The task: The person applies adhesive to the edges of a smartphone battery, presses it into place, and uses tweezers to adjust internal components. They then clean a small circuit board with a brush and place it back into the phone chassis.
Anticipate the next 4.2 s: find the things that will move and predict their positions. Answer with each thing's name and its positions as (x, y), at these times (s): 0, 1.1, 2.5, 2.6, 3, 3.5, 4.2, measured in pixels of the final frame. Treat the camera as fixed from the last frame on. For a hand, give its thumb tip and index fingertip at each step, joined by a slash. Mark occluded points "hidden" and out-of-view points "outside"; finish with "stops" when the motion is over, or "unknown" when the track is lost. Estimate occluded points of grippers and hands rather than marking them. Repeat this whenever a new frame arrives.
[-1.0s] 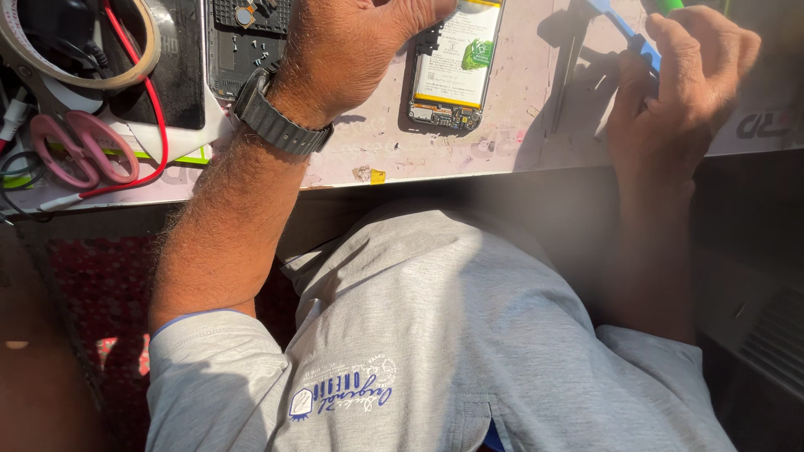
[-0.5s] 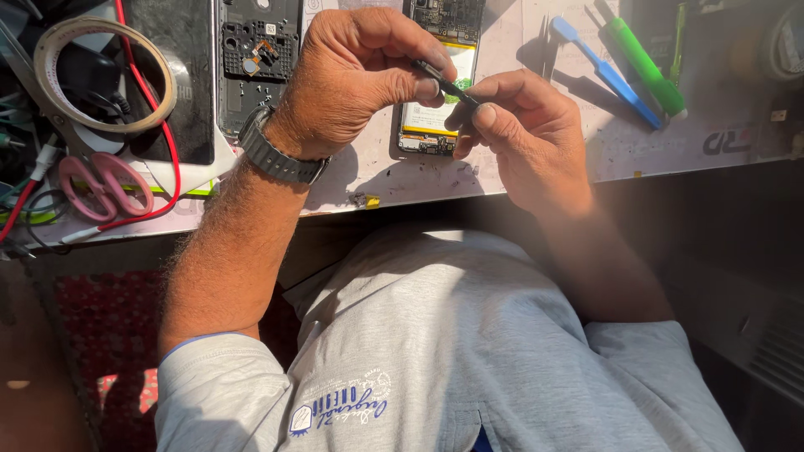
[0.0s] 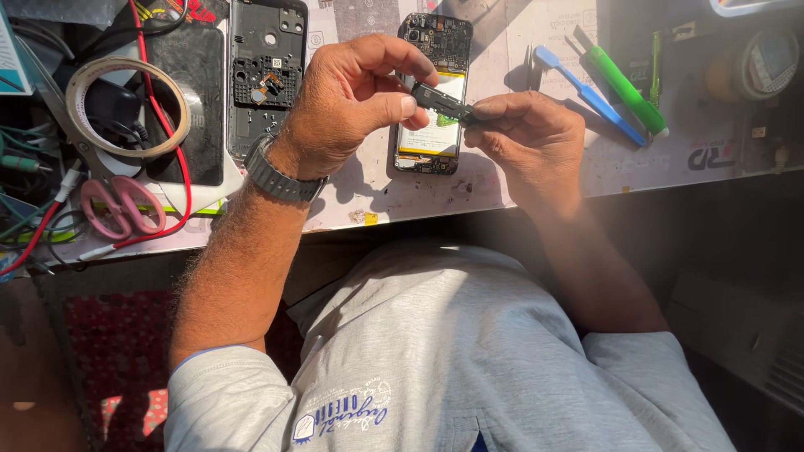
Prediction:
small black plastic speaker module: (442, 103) (455, 109) (456, 185) (453, 183) (436, 172) stops
left hand: (408, 104)/(425, 75) (425, 107)/(428, 92) (376, 153)/(385, 130) (375, 153)/(385, 131) (375, 151)/(391, 140) (380, 155)/(394, 146) (403, 165)/(398, 153)
right hand: (474, 135)/(481, 112) (469, 122)/(480, 96) (479, 198)/(477, 177) (477, 198)/(474, 175) (462, 188)/(459, 169) (460, 187)/(457, 168) (454, 188)/(454, 163)

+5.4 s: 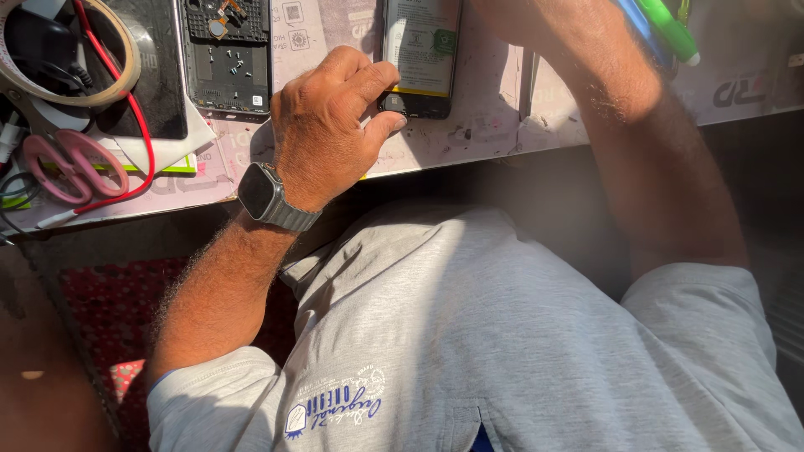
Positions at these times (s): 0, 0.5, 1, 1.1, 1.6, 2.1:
opened smartphone with exposed battery: (422, 35) (422, 35) (420, 31) (412, 26) (414, 18) (410, 28)
left hand: (403, 123)/(395, 80) (402, 132)/(367, 28) (396, 103)/(370, 40) (393, 98)/(366, 38) (394, 88)/(382, 55) (403, 104)/(375, 75)

